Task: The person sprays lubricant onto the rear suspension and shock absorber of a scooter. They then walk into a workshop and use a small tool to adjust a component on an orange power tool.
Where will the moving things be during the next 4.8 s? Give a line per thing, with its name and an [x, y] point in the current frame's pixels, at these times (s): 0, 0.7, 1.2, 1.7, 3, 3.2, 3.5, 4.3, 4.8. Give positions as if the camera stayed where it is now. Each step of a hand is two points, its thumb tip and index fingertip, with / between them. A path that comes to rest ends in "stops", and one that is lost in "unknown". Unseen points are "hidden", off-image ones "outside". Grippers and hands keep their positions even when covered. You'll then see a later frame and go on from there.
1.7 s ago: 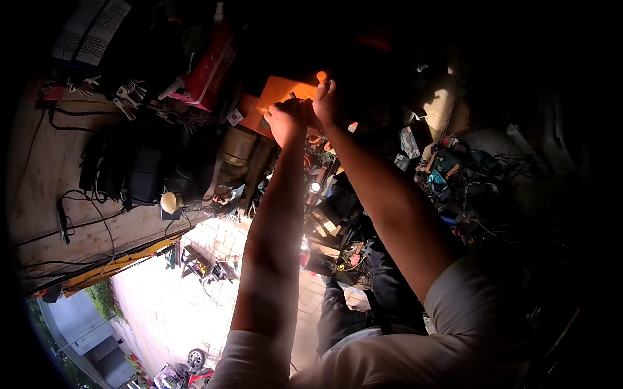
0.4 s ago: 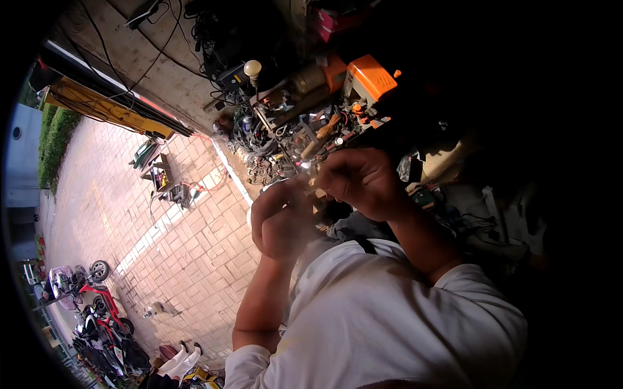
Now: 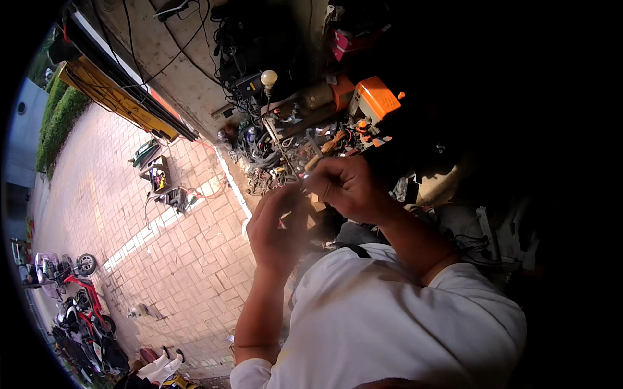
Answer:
silver key with a broad head: [291, 180] hidden hidden [281, 214] hidden hidden hidden hidden hidden
metal key blank: [305, 176] [354, 55] hidden hidden hidden hidden hidden hidden hidden
left hand: [298, 203]/[293, 186] [311, 192]/[317, 204] [294, 218]/[304, 220] [287, 217]/[281, 205] [279, 222]/[280, 220] [281, 223]/[279, 219] [282, 226]/[279, 221] [288, 216]/[287, 211] [287, 220]/[287, 215]
right hand: [308, 185]/[311, 188] [365, 51]/[367, 62] outside outside [327, 28]/[328, 28] [327, 26]/[328, 28] [322, 24]/[324, 29] [346, 4]/[347, 8] outside

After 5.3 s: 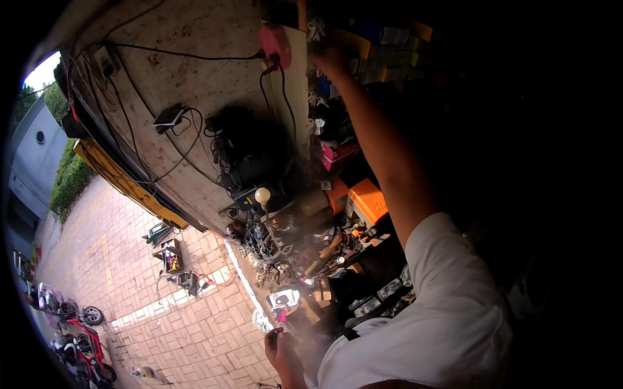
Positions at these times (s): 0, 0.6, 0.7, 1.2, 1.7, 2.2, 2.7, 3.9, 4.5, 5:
silver key with a broad head: hidden [283, 325] [290, 328] [329, 326] [349, 328] [352, 332] [355, 330] [347, 326] [353, 335] hidden
metal key blank: hidden hidden [301, 216] [335, 305] [348, 315] [347, 317] [350, 315] [374, 321] [375, 322] hidden
left hand: [282, 334]/[281, 330] [291, 331]/[284, 316] [294, 330]/[286, 315] [328, 328]/[327, 314] [346, 333]/[354, 319] [348, 336]/[354, 321] [352, 334]/[357, 319] [340, 330]/[347, 317] stops
right hand: [307, 57]/[316, 64] [327, 109]/[326, 113] [316, 215]/[304, 208] [336, 301]/[333, 297] [350, 309]/[344, 305] [348, 313]/[343, 309] [351, 311]/[346, 309] [359, 331]/[355, 331] [364, 332]/[359, 331] [355, 331]/[356, 323]

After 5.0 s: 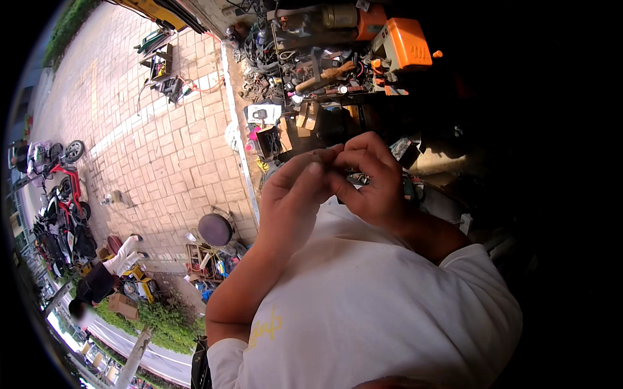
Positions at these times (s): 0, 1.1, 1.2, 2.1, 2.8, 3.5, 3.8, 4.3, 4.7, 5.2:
silver key with a broad head: hidden [313, 175] [314, 176] [318, 175] [318, 177] [317, 172] [312, 164] [305, 163] [304, 161] [301, 160]
metal key blank: hidden [333, 145] [331, 145] [317, 152] [316, 163] [314, 157] [309, 150] [304, 148] stops
left hand: [313, 168]/[328, 155] [303, 172]/[313, 162] [307, 175]/[315, 161] [311, 174]/[318, 160] [314, 182]/[314, 164] [313, 180]/[312, 160] [310, 173]/[308, 155] [303, 173]/[302, 156] [302, 170]/[301, 155] [301, 166]/[298, 154]
right hand: [329, 176]/[337, 164] [347, 151]/[349, 138] [346, 151]/[346, 140] [321, 151]/[313, 141] [319, 156]/[313, 152] [316, 152]/[312, 150] [314, 148]/[312, 148] [306, 147]/[303, 147] stops

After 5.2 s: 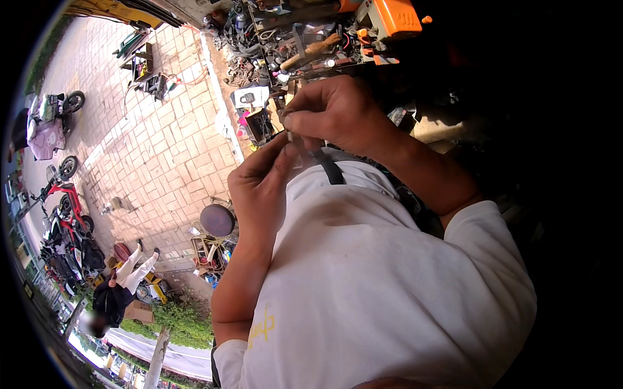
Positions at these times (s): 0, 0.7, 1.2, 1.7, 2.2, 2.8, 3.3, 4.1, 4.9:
silver key with a broad head: [290, 141] [293, 140] [295, 138] [296, 130] hidden hidden [305, 130] [280, 138] [229, 160]
metal key blank: [287, 127] [289, 126] [290, 124] [290, 118] hidden hidden [303, 114] [302, 98] [268, 114]
left hand: [290, 148]/[287, 134] [293, 148]/[291, 134] [295, 146]/[294, 131] [296, 137]/[299, 122] [274, 143]/[280, 136] [297, 139]/[302, 129] [306, 140]/[304, 131] [277, 148]/[280, 119] [220, 165]/[253, 118]
right hand: [291, 121]/[291, 127] [290, 121]/[288, 123] [293, 119]/[290, 120] [293, 112]/[292, 116] [272, 109]/[272, 111] [303, 101]/[301, 100] [307, 111]/[304, 118] [313, 85]/[304, 88] [279, 120]/[283, 111]

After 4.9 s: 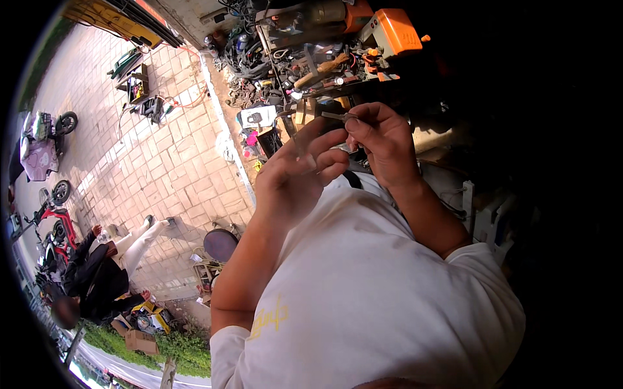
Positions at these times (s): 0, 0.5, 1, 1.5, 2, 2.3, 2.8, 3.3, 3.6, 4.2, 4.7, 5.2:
silver key with a broad head: [305, 159] [308, 150] [310, 153] [313, 155] [304, 149] [303, 154] [300, 158] [289, 155] [291, 153] hidden hidden hidden
metal key blank: [339, 117] [337, 123] [339, 142] [345, 142] [322, 155] [337, 150] [338, 157] [320, 161] [333, 153] [448, 112] [429, 113] hidden
left hand: [300, 162]/[324, 121] [306, 153]/[331, 119] [300, 143]/[332, 131] [303, 136]/[338, 133] [297, 138]/[306, 137] [301, 138]/[308, 140] [302, 145]/[307, 148] [284, 150]/[288, 154] [289, 146]/[292, 150] [361, 67]/[364, 71] [356, 98]/[358, 106] [353, 116]/[351, 120]
right hand: [352, 122]/[351, 115] [352, 124]/[350, 127] [343, 149]/[342, 156] [353, 148]/[347, 150] [329, 163]/[328, 164] [344, 158]/[343, 161] [344, 162]/[343, 165] [327, 166]/[329, 168] [340, 156]/[341, 159] [449, 113]/[449, 110] [425, 115]/[424, 111] [367, 114]/[373, 112]

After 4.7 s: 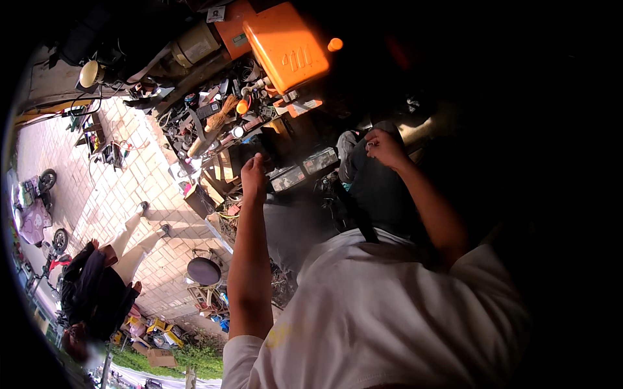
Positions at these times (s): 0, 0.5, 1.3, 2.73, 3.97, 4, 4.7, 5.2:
metal key blank: [372, 144] hidden hidden [303, 105] hidden hidden hidden hidden
left hand: [259, 153]/[267, 159] [289, 143]/[288, 147] [302, 142]/[303, 148] [309, 109]/[300, 99] [309, 108]/[303, 93] [309, 108]/[303, 93] [307, 107]/[300, 95] [303, 106]/[298, 90]
right hand: [367, 148]/[365, 141] [310, 132]/[319, 126] [297, 132]/[308, 127] [304, 107]/[300, 112] [321, 80]/[318, 75] [321, 79]/[318, 76] [314, 72]/[312, 76] [317, 83]/[307, 69]

